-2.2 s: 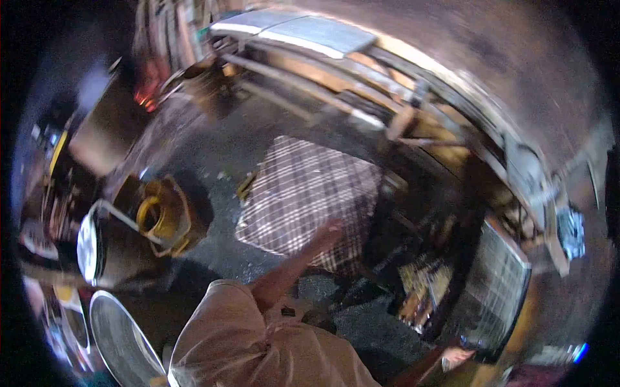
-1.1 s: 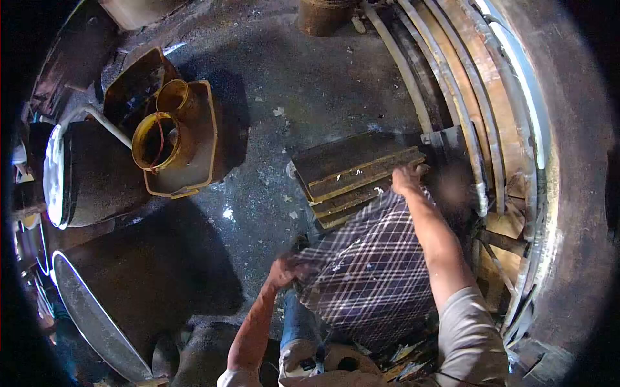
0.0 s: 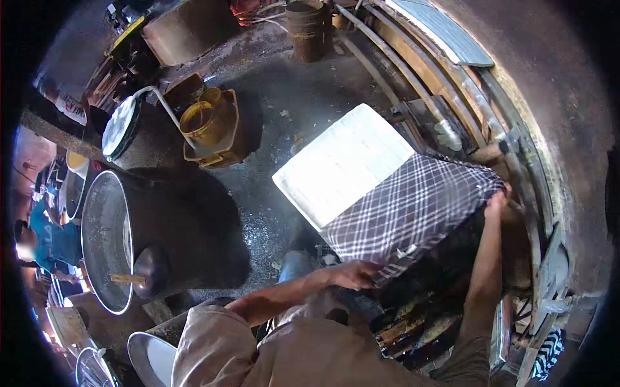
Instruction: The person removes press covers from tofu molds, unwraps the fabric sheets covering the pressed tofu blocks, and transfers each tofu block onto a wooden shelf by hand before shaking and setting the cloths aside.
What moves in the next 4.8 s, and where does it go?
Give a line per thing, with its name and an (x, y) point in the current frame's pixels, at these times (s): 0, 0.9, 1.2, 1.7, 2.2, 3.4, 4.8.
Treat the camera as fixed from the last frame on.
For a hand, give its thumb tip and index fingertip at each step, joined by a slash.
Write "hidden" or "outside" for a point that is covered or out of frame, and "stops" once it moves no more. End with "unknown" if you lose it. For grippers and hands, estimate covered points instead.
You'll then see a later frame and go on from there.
dark plaid cloth: (412, 213) (436, 262) hidden hidden hidden (409, 226) (409, 226)
white grid-marked tofu slab on a board: (344, 166) (344, 166) (344, 166) (351, 202) (354, 197) (304, 111) (339, 40)
left hand: (371, 286)/(377, 279) (398, 320)/(404, 315) (342, 162)/(343, 150) (324, 136)/(321, 133) (339, 142)/(336, 132) (262, 54)/(263, 56) (345, 5)/(343, 7)
right hand: (498, 187)/(503, 182) (511, 250)/(514, 243) (389, 258)/(391, 254) (405, 266)/(407, 267) (412, 214)/(415, 216) (348, 110)/(353, 116) (383, 36)/(391, 44)

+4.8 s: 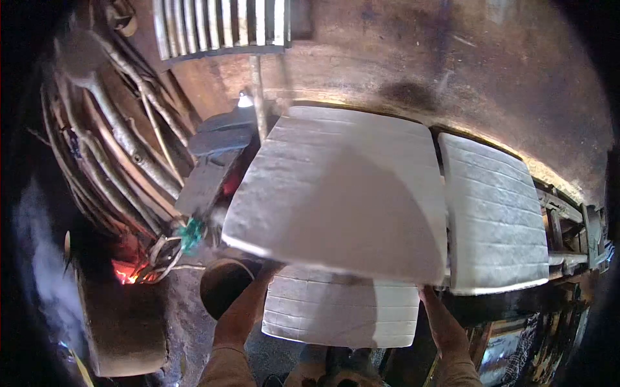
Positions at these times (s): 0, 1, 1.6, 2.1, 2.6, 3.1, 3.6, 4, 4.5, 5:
dark plaid cloth: (523, 353) (523, 353) (523, 353) (523, 353) (523, 353) (520, 355) (518, 354) (522, 359) (534, 365) hidden
white grid-marked tofu slab on a board: (339, 308) (338, 280) (351, 242) stops
left hand: (292, 262)/(280, 253) (305, 256)/(294, 240) outside outside outside (505, 384)/(504, 384) (501, 385)/outside outside unknown
right hand: (411, 276)/(421, 268) (402, 280)/(414, 272) outside outside outside (511, 381)/(506, 383) (513, 380)/(507, 384) (514, 386)/outside outside unknown

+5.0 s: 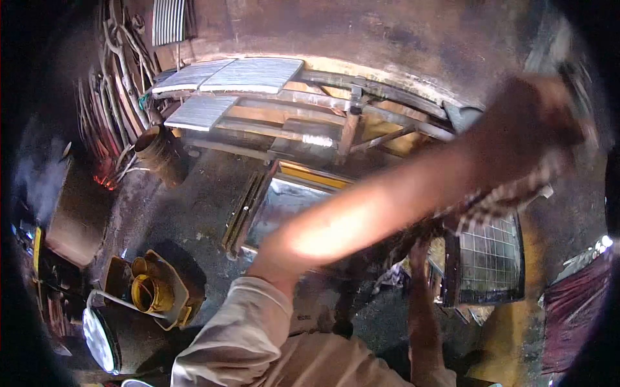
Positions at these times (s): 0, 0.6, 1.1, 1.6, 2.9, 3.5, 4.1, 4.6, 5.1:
dark plaid cloth: (480, 208) (542, 186) (484, 245) (480, 237) hidden hidden hidden hidden hidden
square metal press cover: (291, 203) (291, 203) (291, 203) (307, 228) (487, 234) (485, 253) (488, 246) stops
yellow cloth: hidden hidden hidden hidden (311, 218) (311, 218) (311, 218) (310, 212) (306, 179)
left hand: (567, 142)/(561, 126) (445, 258)/(446, 255) (327, 218)/(328, 218) (247, 243)/(238, 246) (425, 212)/(423, 213) (452, 224)/(447, 229) (296, 213)/(293, 207) (288, 197)/(287, 193) (294, 137)/(294, 140)
right hand: (416, 226)/(413, 222) (601, 186)/(606, 163) (494, 239)/(495, 234) (350, 282)/(353, 274) (510, 315)/(505, 316) (504, 324)/(500, 324) (356, 204)/(357, 203) (324, 212)/(328, 211) (342, 146)/(343, 148)

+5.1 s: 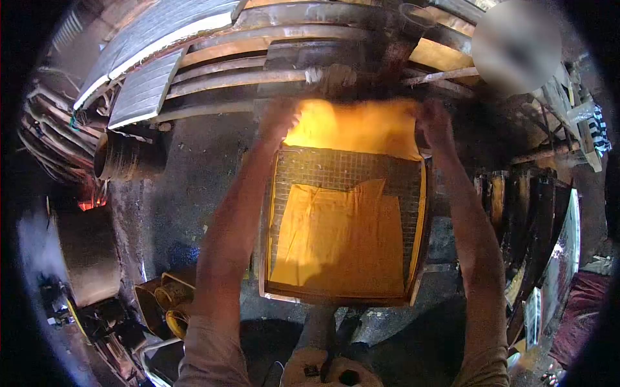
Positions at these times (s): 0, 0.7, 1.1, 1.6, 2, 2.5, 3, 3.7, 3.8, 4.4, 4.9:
yellow cloth: (344, 203) (340, 276) (341, 341) (343, 310) (343, 310) (343, 310) (343, 310) (343, 310) (343, 310) (343, 310) (333, 228)
woven bamboo mat: (347, 179) (347, 179) (347, 179) (347, 179) (346, 212) (337, 209) (329, 211) (578, 250) (576, 263) (554, 290) (565, 264)
left hand: (297, 111)/(298, 116) (337, 262)/(335, 252) (326, 365)/(326, 358) (298, 277)/(285, 266) (297, 265)/(272, 256) (284, 282)/(280, 271) (266, 274)/(267, 270) (553, 334)/(560, 321) (564, 320)/(568, 309) (396, 299)/(393, 294) (377, 292)/(367, 291)
right hand: (408, 120)/(407, 123) (357, 263)/(361, 252) (363, 360)/(364, 351) (404, 275)/(410, 269) (400, 271)/(410, 271) (398, 261)/(403, 257) (372, 252)/(377, 255) unknown

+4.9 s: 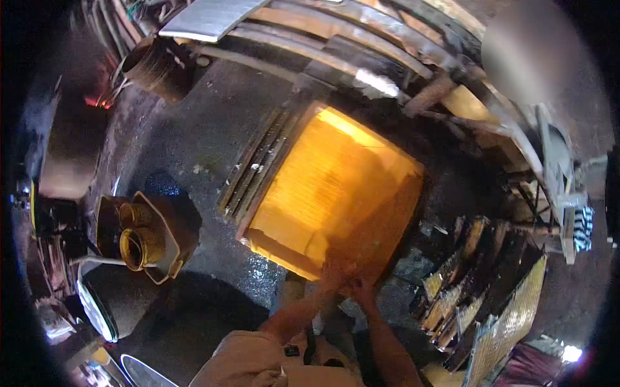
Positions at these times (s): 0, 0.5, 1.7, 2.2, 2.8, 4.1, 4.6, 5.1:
yellow cloth: (334, 198) (309, 194) (323, 197) (391, 240) (336, 206) (300, 287) (335, 202) (351, 179)
left hand: (346, 275)/(337, 272) (268, 269)/(263, 261) (309, 270)/(295, 254) (363, 298)/(364, 289) (373, 313)/(375, 307) (240, 296)/(249, 288) (244, 149)/(240, 151) (378, 130)/(379, 123)
right hand: (349, 282)/(355, 278) (380, 141)/(377, 143) (370, 148)/(367, 142) (473, 210)/(473, 206) (445, 238)/(441, 237) (359, 338)/(357, 326) (429, 256)/(429, 256) (392, 139)/(397, 137)

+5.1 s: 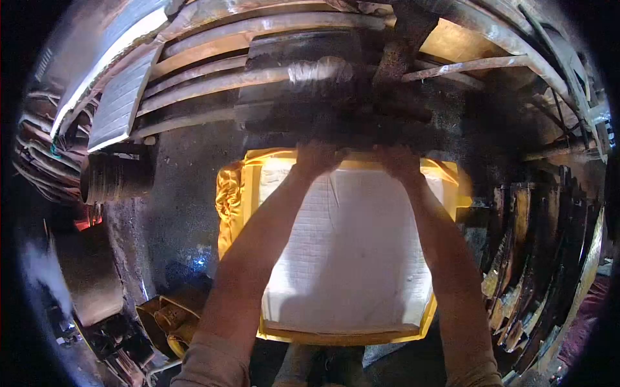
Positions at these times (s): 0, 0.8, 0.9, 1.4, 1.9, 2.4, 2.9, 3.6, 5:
yellow cloth: (344, 227) (343, 231) (345, 232) (333, 258) (240, 262) (250, 261) (251, 270) (243, 240) (243, 240)
dark wooden board: hidden hidden hidden hidden hidden (213, 243) (213, 243) (224, 246) (347, 287)
left hand: (347, 152)/(343, 138) (273, 144)/(267, 143) (260, 127)/(252, 127) (250, 249)/(242, 236) (231, 307)/(222, 303) (222, 300)/(216, 292) (227, 327)/(225, 322) (222, 331)/(225, 329) (259, 332)/(253, 327)
right hand: (374, 149)/(381, 140) (444, 160)/(447, 155) (449, 149)/(450, 148) (440, 252)/(442, 239) (345, 272)/(347, 260) (220, 213)/(204, 191) (217, 180)/(219, 177) (201, 273)/(208, 265) (434, 333)/(435, 325)

